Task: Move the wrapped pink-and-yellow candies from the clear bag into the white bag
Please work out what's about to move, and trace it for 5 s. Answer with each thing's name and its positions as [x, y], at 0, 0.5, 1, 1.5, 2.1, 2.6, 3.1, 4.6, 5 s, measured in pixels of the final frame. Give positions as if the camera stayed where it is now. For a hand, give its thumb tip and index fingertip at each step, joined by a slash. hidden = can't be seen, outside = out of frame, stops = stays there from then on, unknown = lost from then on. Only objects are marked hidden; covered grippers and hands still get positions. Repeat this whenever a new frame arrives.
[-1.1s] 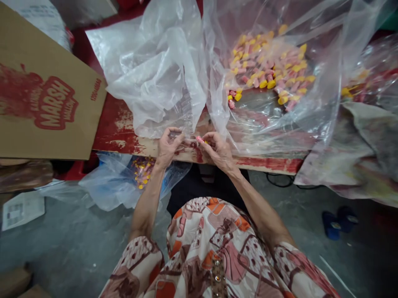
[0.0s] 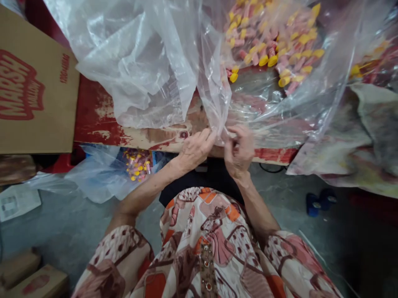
pink-and-yellow candy: hidden hidden [197, 130] [197, 133] [187, 131] hidden hidden hidden hidden
pink-and-yellow candy: hidden hidden hidden hidden hidden hidden [263, 76] [172, 145] [172, 147]
pink-and-yellow candy: hidden hidden hidden hidden hidden hidden hidden [191, 126] [188, 135]
left hand: [207, 140]/[209, 141] [197, 130]/[197, 131] [183, 141]/[185, 143] [169, 106]/[163, 93] [178, 131]/[181, 129] [191, 131]/[190, 133] [184, 131]/[188, 129] [182, 133]/[182, 128] [185, 133]/[183, 131]
right hand: [230, 138]/[225, 128] [234, 80]/[231, 76] [200, 131]/[199, 130] [199, 135]/[195, 134] [188, 130]/[191, 129] [259, 78]/[257, 73] [261, 83]/[264, 80] [194, 130]/[190, 124] [190, 137]/[181, 124]

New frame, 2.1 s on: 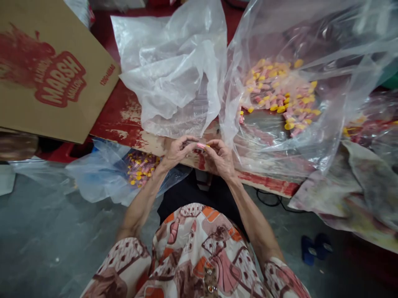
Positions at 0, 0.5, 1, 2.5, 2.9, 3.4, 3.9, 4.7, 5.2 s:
pink-and-yellow candy: hidden hidden [275, 115] [185, 156] [185, 157] [199, 161] [177, 164] hidden hidden
pink-and-yellow candy: hidden hidden hidden [208, 143] [201, 149] [190, 149] [179, 149] hidden hidden
left hand: [195, 144]/[196, 143] [204, 146]/[203, 148] [197, 145]/[202, 144] [197, 147]/[196, 142] [201, 147]/[198, 145] [206, 147]/[206, 147] [181, 151]/[179, 150] [197, 109]/[196, 115] unknown
right hand: [204, 145]/[205, 145] [270, 116]/[268, 111] [273, 120]/[275, 118] [210, 146]/[207, 141] [202, 152]/[197, 138] [259, 153]/[251, 146] [259, 109]/[256, 104] [224, 147]/[223, 146] [215, 147]/[215, 146]

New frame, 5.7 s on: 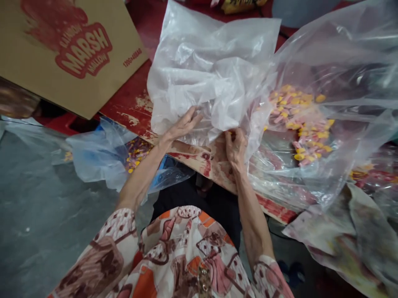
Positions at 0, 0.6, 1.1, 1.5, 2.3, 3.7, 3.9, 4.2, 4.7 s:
white plastic bag: [208, 74] [212, 89] stops
left hand: [201, 118]/[200, 114] [212, 159]/[210, 156] [215, 162]/[216, 159] [183, 158]/[182, 158] [212, 117]/[211, 106] [208, 158]/[208, 158] [213, 157]/[211, 158] [190, 156]/[190, 157] [183, 118]/[187, 104]
right hand: [228, 133]/[225, 134] [215, 162]/[216, 158] [269, 171]/[265, 164] [284, 137]/[280, 132] [272, 151]/[273, 153] [240, 163]/[232, 164] [246, 163]/[237, 163] [246, 165]/[236, 162] [242, 167]/[235, 164]

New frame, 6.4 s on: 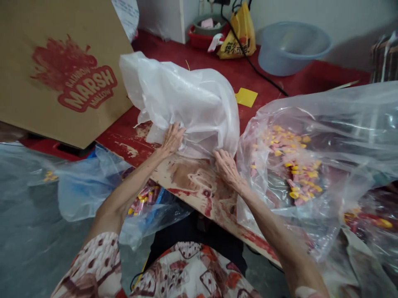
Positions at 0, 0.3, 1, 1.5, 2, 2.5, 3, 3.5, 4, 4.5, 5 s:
white plastic bag: [187, 108] [192, 112] [194, 118] [189, 113] [190, 111] [191, 114] [200, 124] stops
large clear bag of candies: [295, 161] [295, 161] [303, 159] [306, 148] [299, 147] [305, 158] [304, 170] stops
pink-and-yellow candy: hidden hidden hidden hidden hidden hidden hidden [281, 195] [215, 198] hidden hidden
left hand: [184, 136]/[187, 130] [181, 88]/[187, 85] [194, 127]/[197, 125] [212, 155]/[211, 150] [205, 153]/[204, 151] [206, 147]/[206, 146] [238, 180]/[235, 171] [239, 182]/[235, 173] [216, 193]/[212, 190] [205, 194]/[207, 196] [210, 192]/[213, 186]
right hand: [216, 161]/[209, 157] [241, 156]/[236, 150] [261, 152]/[256, 148] [286, 167]/[281, 159] [255, 135]/[255, 133] [300, 183]/[293, 179] [240, 168]/[234, 159] [277, 193]/[271, 189] [220, 200]/[215, 192] [268, 183]/[265, 178] [264, 197]/[266, 196]

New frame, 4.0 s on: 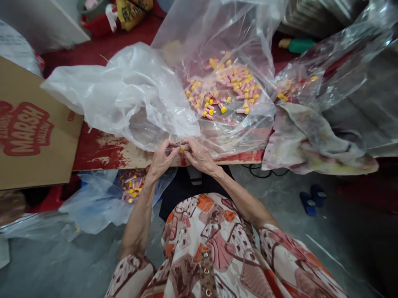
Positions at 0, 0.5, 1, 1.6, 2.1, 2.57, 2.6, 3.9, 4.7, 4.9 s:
pink-and-yellow candy: [182, 151] hidden hidden hidden [153, 136] [167, 157] [167, 157] [178, 161] hidden hidden
pink-and-yellow candy: hidden hidden hidden [184, 153] [183, 152] [187, 145] [186, 145] [179, 150] hidden hidden
pink-and-yellow candy: hidden hidden hidden hidden hidden hidden hidden hidden [219, 127] [210, 132]
left hand: [181, 147]/[178, 147] [180, 155]/[182, 155] [182, 151]/[182, 145] [156, 145]/[160, 137] [151, 127]/[152, 123] [169, 148]/[172, 141] [170, 149]/[174, 141] [180, 151]/[176, 151] [151, 132]/[148, 126] [151, 133]/[147, 130]
right hand: [185, 150]/[179, 146] [220, 114]/[219, 113] [211, 125]/[216, 124] [186, 155]/[182, 154] [185, 153]/[181, 151] [186, 146]/[185, 146] [185, 146]/[185, 146] [219, 118]/[214, 113] [218, 130]/[216, 130] [211, 131]/[210, 132]

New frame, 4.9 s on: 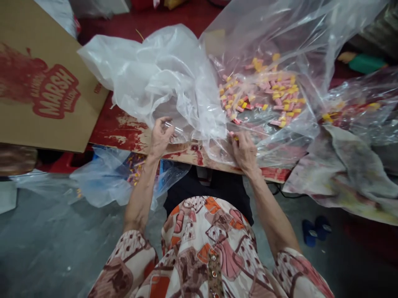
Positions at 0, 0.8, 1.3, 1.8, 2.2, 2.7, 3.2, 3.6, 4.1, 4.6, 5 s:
pink-and-yellow candy: [234, 136] hidden hidden hidden hidden hidden [178, 147] [184, 159] [188, 157] hidden hidden
pink-and-yellow candy: hidden hidden [249, 127] [229, 141] [231, 141] [203, 149] [205, 142] [191, 150] [191, 146] [191, 142] hidden
small clear tube: hidden hidden hidden hidden hidden hidden [179, 136] [187, 149] hidden hidden hidden
left hand: [173, 123]/[169, 119] [198, 149]/[198, 151] [198, 148]/[197, 149] [193, 149]/[196, 149] [190, 150]/[196, 142] unknown
right hand: [236, 135]/[233, 136] [237, 124]/[236, 112] [247, 133]/[248, 125] [229, 141]/[228, 140] [230, 141]/[229, 141] [203, 151]/[201, 152] [206, 139]/[205, 144] [209, 148]/[204, 149] [235, 147]/[228, 145] [235, 106]/[234, 105] [240, 123]/[238, 113]

